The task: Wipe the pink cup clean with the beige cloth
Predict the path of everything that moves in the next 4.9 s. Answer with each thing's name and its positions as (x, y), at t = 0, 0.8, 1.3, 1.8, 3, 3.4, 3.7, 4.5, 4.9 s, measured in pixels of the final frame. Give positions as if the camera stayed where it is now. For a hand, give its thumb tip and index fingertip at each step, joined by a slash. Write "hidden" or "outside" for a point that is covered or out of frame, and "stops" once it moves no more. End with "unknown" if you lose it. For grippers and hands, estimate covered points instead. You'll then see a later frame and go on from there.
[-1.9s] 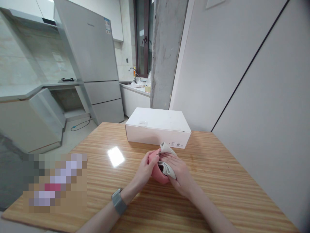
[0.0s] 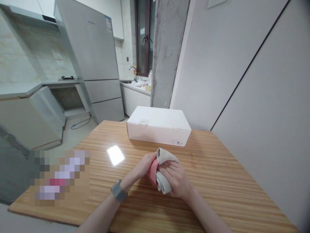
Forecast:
pink cup: (155, 173) (160, 163) (161, 164) hidden (156, 170) (160, 163) (162, 162) (158, 166) (163, 161)
beige cloth: (165, 170) (170, 162) (173, 160) (168, 168) (169, 169) (172, 161) (175, 160) (171, 166) (176, 158)
right hand: (161, 184)/(153, 167) (166, 174)/(159, 161) (167, 172)/(162, 162) (165, 181)/(158, 168) (165, 183)/(157, 168) (167, 172)/(161, 162) (169, 171)/(164, 160) (165, 177)/(160, 169) (169, 170)/(164, 160)

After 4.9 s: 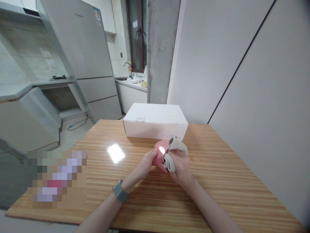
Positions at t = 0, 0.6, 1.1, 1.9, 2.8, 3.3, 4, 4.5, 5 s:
pink cup: (161, 156) (155, 165) (160, 158) (161, 156) (161, 157) (157, 157) (152, 167) (155, 162) (163, 156)
beige cloth: (174, 153) (168, 163) (173, 155) (174, 154) (174, 152) (169, 160) (165, 172) (167, 166) (175, 158)
right hand: (168, 164)/(163, 155) (163, 175)/(156, 165) (167, 168)/(161, 157) (168, 166)/(163, 157) (169, 165)/(163, 155) (164, 170)/(158, 161) (161, 181)/(153, 173) (162, 176)/(156, 167) (171, 168)/(165, 159)

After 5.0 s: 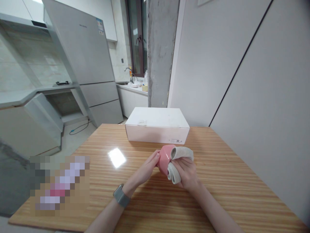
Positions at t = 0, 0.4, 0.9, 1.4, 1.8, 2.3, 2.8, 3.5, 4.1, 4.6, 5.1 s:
pink cup: (165, 160) (157, 167) (158, 167) (160, 162) (154, 168) (165, 160) (156, 168) (160, 164) (160, 164) (157, 168) (161, 164)
beige cloth: (178, 162) (170, 172) (170, 170) (173, 165) (166, 171) (177, 162) (168, 171) (173, 168) (172, 168) (170, 175) (173, 167)
left hand: (162, 153)/(168, 152) (154, 148)/(160, 158) (157, 150)/(163, 157) (157, 153)/(163, 154) (158, 150)/(162, 156) (160, 151)/(168, 152) (160, 151)/(165, 156) (159, 151)/(168, 154) (159, 152)/(165, 154) (156, 149)/(161, 159) (158, 151)/(163, 159)
right hand: (173, 172)/(167, 163) (165, 182)/(159, 173) (165, 182)/(159, 171) (167, 177)/(161, 166) (161, 184)/(155, 172) (170, 174)/(164, 162) (164, 182)/(157, 172) (168, 182)/(163, 168) (167, 181)/(161, 169) (167, 185)/(161, 175) (169, 180)/(163, 167)

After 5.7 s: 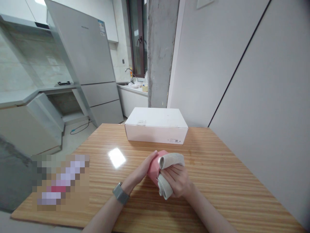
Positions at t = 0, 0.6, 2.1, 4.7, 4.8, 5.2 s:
pink cup: (155, 168) (163, 161) (157, 165) (154, 168) (154, 168) (161, 160)
beige cloth: (168, 173) (176, 160) (169, 169) (165, 172) (165, 172) (171, 165)
right hand: (164, 184)/(158, 173) (170, 172)/(165, 160) (165, 180)/(159, 169) (163, 182)/(156, 171) (163, 182)/(155, 172) (166, 175)/(161, 167)

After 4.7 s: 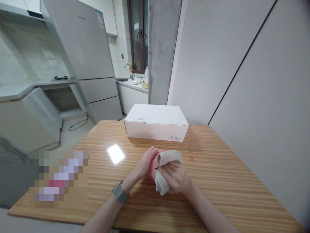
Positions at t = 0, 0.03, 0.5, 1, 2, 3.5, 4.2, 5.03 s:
pink cup: (154, 165) (154, 165) (161, 158) (157, 162) (158, 162) (159, 164) (160, 163) (167, 159)
beige cloth: (166, 170) (166, 170) (171, 163) (168, 166) (170, 169) (171, 170) (173, 168) (181, 157)
left hand: (158, 148)/(161, 154) (159, 148)/(162, 154) (161, 152)/(165, 152) (155, 146)/(158, 151) (154, 147)/(158, 155) (159, 148)/(164, 152) (156, 147)/(162, 153) (163, 154)/(164, 154)
right hand: (163, 179)/(156, 168) (163, 179)/(156, 170) (166, 173)/(161, 164) (164, 178)/(157, 165) (166, 179)/(160, 169) (166, 180)/(160, 171) (167, 180)/(162, 169) (176, 165)/(170, 161)

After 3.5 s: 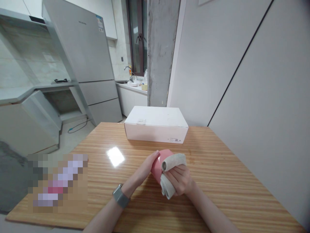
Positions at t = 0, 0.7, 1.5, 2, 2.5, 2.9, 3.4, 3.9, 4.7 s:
pink cup: (159, 166) (160, 165) (167, 161) (160, 164) (159, 161) (163, 165) (161, 161) (163, 156) (164, 155)
beige cloth: (171, 172) (173, 170) (181, 159) (171, 171) (173, 155) (175, 151) (177, 153) (178, 153) (179, 151)
left hand: (159, 150)/(164, 154) (156, 149)/(162, 155) (163, 156)/(165, 156) (163, 153)/(166, 158) (154, 145)/(163, 147) (153, 147)/(163, 152) (153, 145)/(162, 148) (158, 149)/(165, 148) (159, 152)/(165, 148)
right hand: (167, 182)/(160, 174) (167, 182)/(162, 171) (176, 167)/(171, 163) (167, 183)/(158, 170) (170, 167)/(165, 152) (171, 148)/(164, 150) (174, 147)/(166, 147) (177, 150)/(172, 144) (178, 150)/(174, 144)

